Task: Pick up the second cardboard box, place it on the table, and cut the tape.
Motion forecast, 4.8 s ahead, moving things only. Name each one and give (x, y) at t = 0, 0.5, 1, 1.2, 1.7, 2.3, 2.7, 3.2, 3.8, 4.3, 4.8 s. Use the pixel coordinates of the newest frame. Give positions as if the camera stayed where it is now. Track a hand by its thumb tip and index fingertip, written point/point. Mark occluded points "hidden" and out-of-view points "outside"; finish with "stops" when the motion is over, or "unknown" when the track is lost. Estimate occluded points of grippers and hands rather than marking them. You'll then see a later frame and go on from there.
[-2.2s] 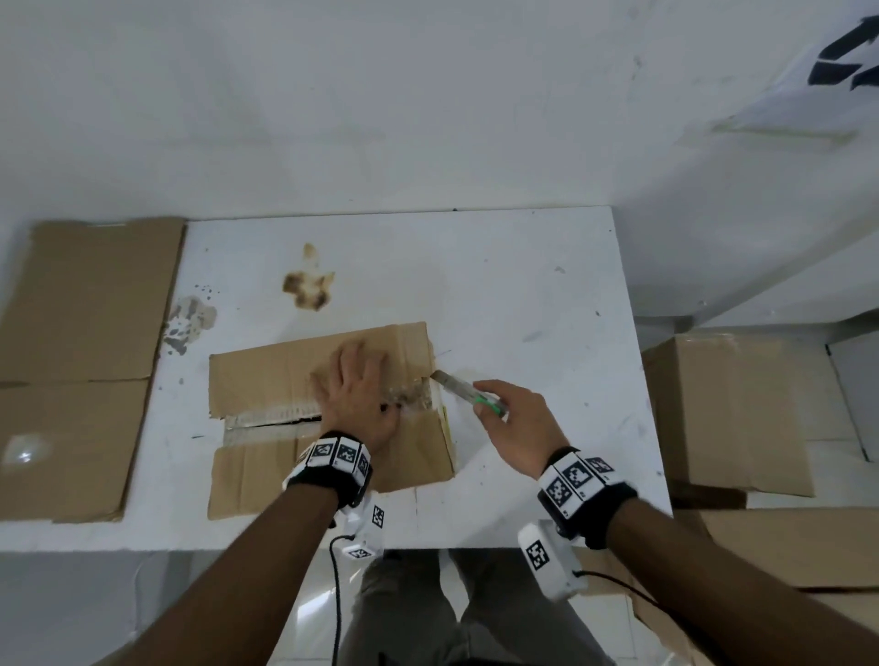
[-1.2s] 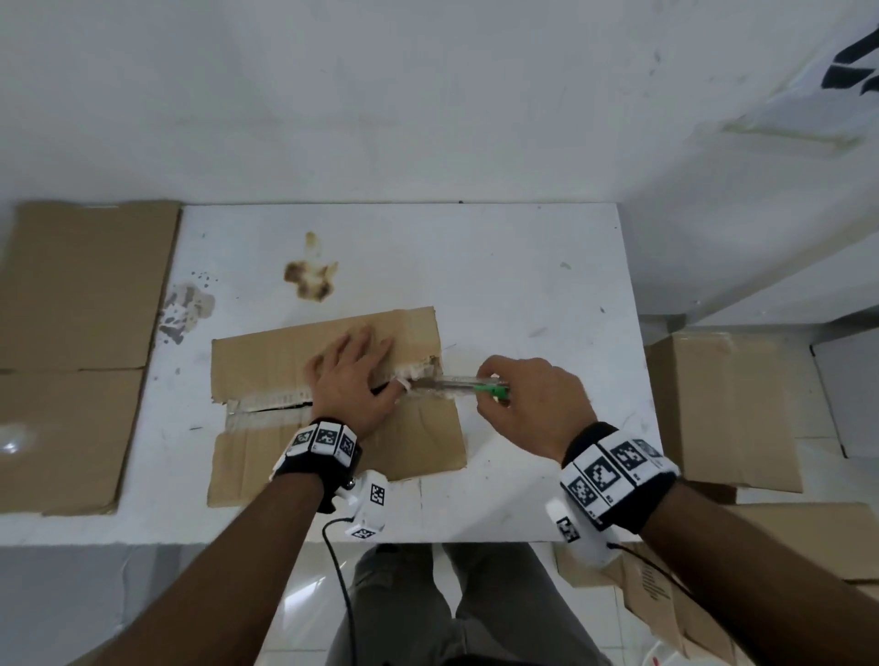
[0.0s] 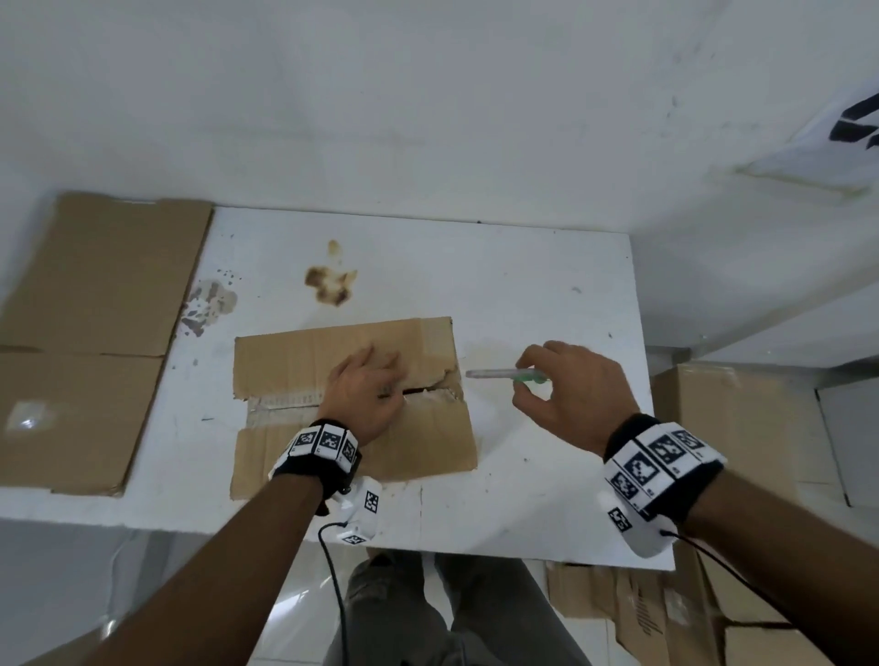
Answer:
cardboard box with yellow printed inside: (353, 404) (350, 413) (387, 429) (381, 429) (371, 414) (320, 411) (296, 426) (295, 427) (297, 419) stops
green and yellow utility knife: (508, 375) (376, 323) (438, 417) (434, 382) (426, 325) (466, 316) (427, 401) (422, 381) (426, 371) (417, 362) (419, 364)
left hand: (403, 386)/(407, 375) (333, 471)/(262, 501) (382, 440)/(321, 361) (378, 434)/(322, 360) (366, 428)/(319, 346) (327, 411)/(338, 365) (336, 401)/(311, 372) (343, 396)/(311, 374) (356, 385)/(341, 366) (364, 379)/(348, 342) (354, 369)/(347, 343)
right hand: (518, 387)/(521, 379) (386, 330)/(404, 330) (457, 436)/(450, 432) (440, 384)/(440, 377) (436, 324)/(437, 313) (482, 318)/(473, 345) (432, 395)/(426, 417) (435, 372)/(432, 391) (440, 379)/(434, 386) (431, 368)/(426, 364) (436, 370)/(429, 365)

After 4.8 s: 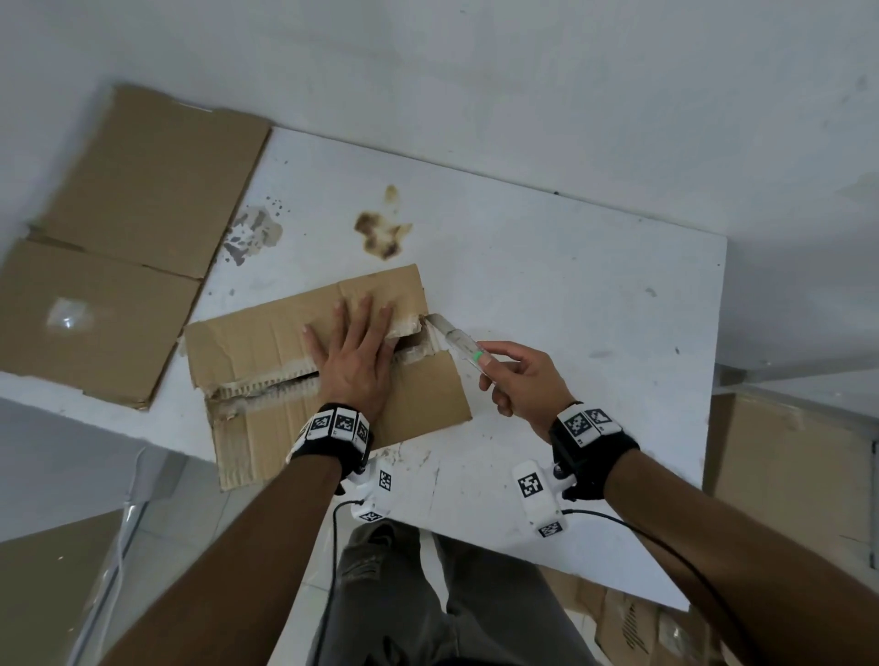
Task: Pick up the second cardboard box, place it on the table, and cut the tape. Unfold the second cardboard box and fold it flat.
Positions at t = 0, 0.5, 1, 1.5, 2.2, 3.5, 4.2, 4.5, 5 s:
cardboard box with yellow printed inside: (325, 373) (325, 375) (305, 367) (314, 372) (314, 388) (362, 259) (278, 250) (232, 239) (251, 247)
green and yellow utility knife: (464, 345) (489, 347) (474, 379) (481, 400) (445, 372) hidden hidden (502, 368) (502, 368)
left hand: (393, 336)/(389, 306) (453, 400)/(404, 355) (408, 419)/(372, 361) (403, 384)/(381, 369) (423, 424)/(398, 390) (384, 296)/(360, 279) (299, 324)/(268, 307) (312, 361)/(243, 256) (234, 319)/(182, 239)
right hand: (481, 355)/(474, 348) (503, 353)/(500, 354) (488, 387)/(484, 367) (479, 414)/(478, 395) (460, 379)/(466, 367) (439, 333)/(468, 305) (384, 219)/(366, 235) (325, 316)/(273, 277) (244, 321)/(277, 279)

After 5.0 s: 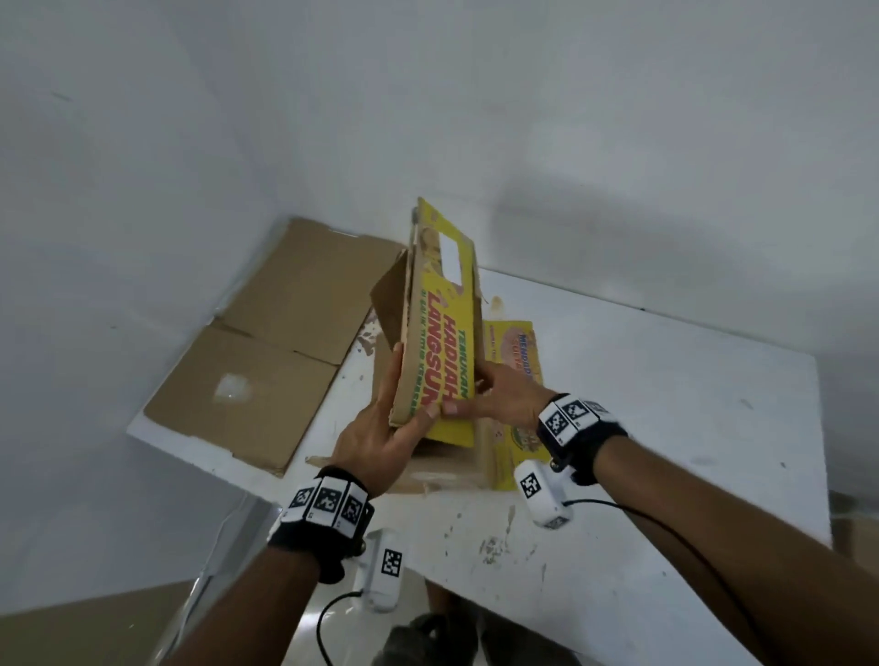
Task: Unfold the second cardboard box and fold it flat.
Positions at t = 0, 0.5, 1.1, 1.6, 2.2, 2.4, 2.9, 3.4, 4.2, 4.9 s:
cardboard box with yellow printed inside: (442, 350) (466, 375) (458, 424) (461, 423) (459, 424) (459, 426) (456, 427) (458, 417) (278, 332) (254, 333)
left hand: (434, 405)/(397, 342) (483, 381)/(449, 331) (440, 362)/(420, 328) (474, 345)/(447, 303) (451, 507)/(435, 463) (450, 516)/(435, 466) (448, 535)/(432, 486) (381, 460)/(362, 462) (216, 374)/(184, 345) (237, 383)/(210, 352)
right hand: (435, 406)/(442, 373) (487, 383)/(532, 374) (492, 367)/(522, 343) (471, 336)/(502, 309) (468, 487)/(504, 454) (466, 500)/(503, 465) (458, 525)/(495, 482) (510, 424)/(523, 424) (315, 345)/(343, 322) (303, 308)/(319, 297)

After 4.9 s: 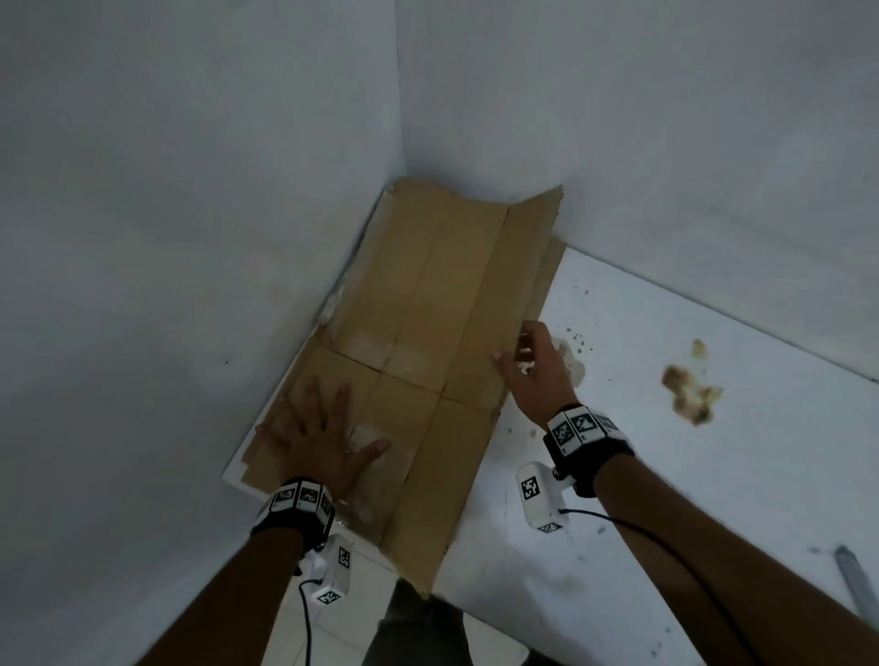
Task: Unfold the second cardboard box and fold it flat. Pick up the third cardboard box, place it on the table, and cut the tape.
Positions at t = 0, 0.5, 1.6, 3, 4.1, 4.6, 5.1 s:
plain brown taped cardboard box: outside outside outside outside outside outside (798, 656)
left hand: (388, 438)/(338, 382) (386, 454)/(334, 404) (400, 463)/(349, 394) outside outside outside outside
right hand: (496, 352)/(512, 334) (499, 322)/(562, 308) (427, 301)/(447, 240) outside outside unknown

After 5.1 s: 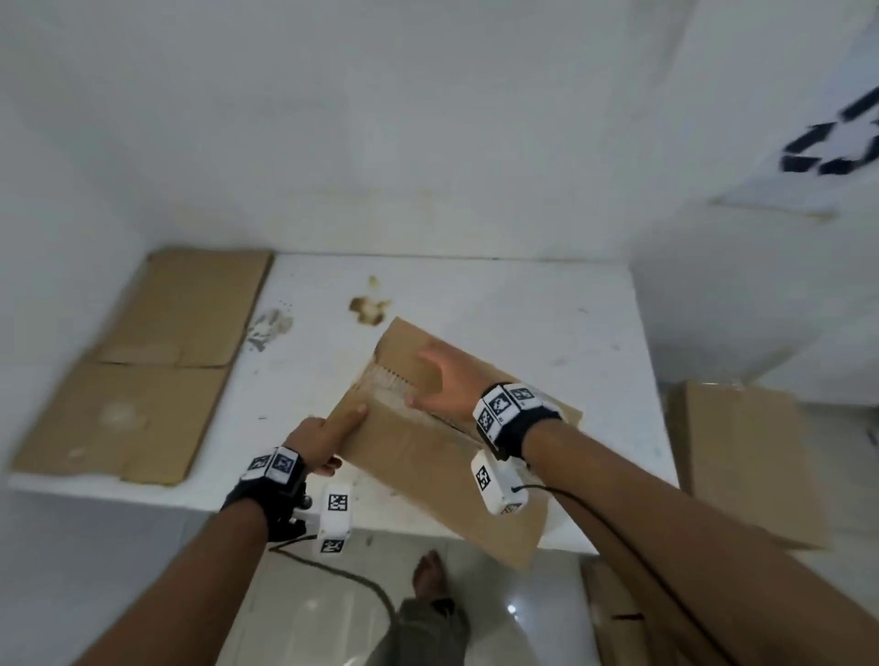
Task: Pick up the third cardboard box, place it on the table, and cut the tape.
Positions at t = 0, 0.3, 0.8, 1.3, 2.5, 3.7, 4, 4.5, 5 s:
green and yellow utility knife: (508, 390) (508, 390) (504, 384) (514, 357) (415, 395) (578, 386) (612, 382) (620, 411) (644, 411)
plain brown taped cardboard box: (446, 439) (420, 432) (435, 428) (440, 434) (469, 402) (491, 401) (500, 400) (511, 400) (517, 402)
left hand: (368, 406)/(349, 437) (347, 399)/(328, 419) (347, 402)/(328, 425) (348, 412)/(322, 433) (434, 421)/(384, 373) (540, 425)/(502, 407) (548, 417)/(494, 408) (548, 416)/(497, 408) (595, 430)/(546, 415)
right hand: (409, 399)/(414, 353) (510, 357)/(514, 361) (522, 413)/(529, 395) (534, 361)/(540, 367) (425, 386)/(415, 387) (606, 379)/(580, 377) (638, 376)/(616, 375) (635, 418)/(627, 410) (663, 416)/(649, 395)

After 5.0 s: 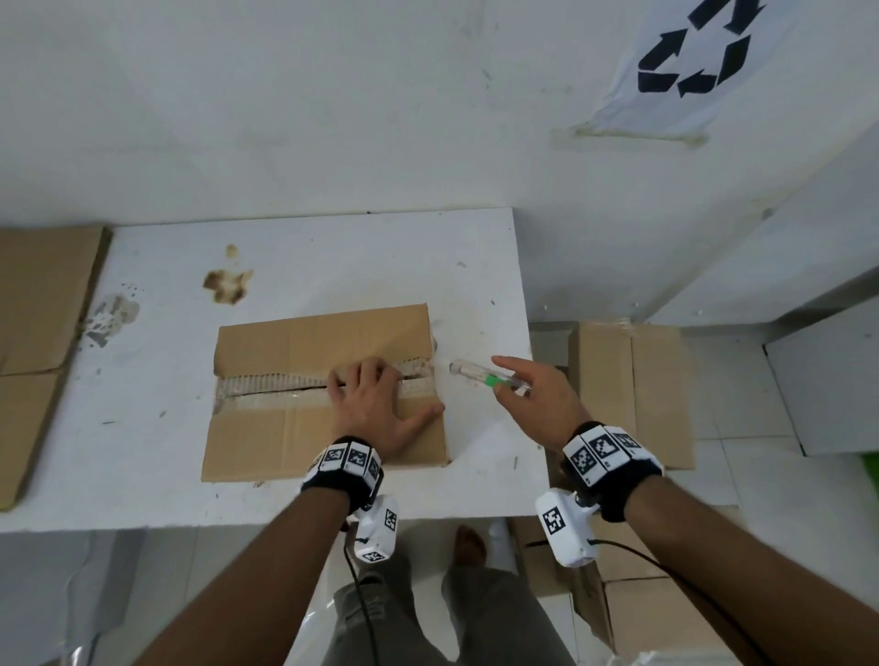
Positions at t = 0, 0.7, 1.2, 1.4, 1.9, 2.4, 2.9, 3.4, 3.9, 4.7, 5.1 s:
green and yellow utility knife: (488, 378) (417, 373) (462, 402) (459, 399) (450, 388) (469, 346) (450, 379) (452, 357) (452, 357) (454, 368) (433, 373)
plain brown taped cardboard box: (325, 393) (294, 378) (322, 391) (322, 390) (318, 385) (319, 390) (323, 391) (325, 387) (329, 383) (327, 387) (322, 390)
left hand: (437, 404)/(395, 390) (300, 356)/(303, 355) (415, 424)/(382, 375) (420, 435)/(377, 378) (416, 425)/(373, 369) (381, 384)/(376, 374) (386, 377)/(356, 329) (393, 371)/(360, 314) (393, 361)/(361, 318) (392, 367)/(361, 323) (390, 373)/(363, 327)
right hand: (499, 383)/(491, 361) (425, 382)/(431, 372) (468, 408)/(464, 389) (468, 407)/(466, 387) (461, 395)/(460, 372) (479, 360)/(478, 364) (466, 373)/(462, 392) (472, 349)/(468, 367) (468, 345)/(463, 361) (461, 353)/(472, 375) (442, 360)/(460, 382)

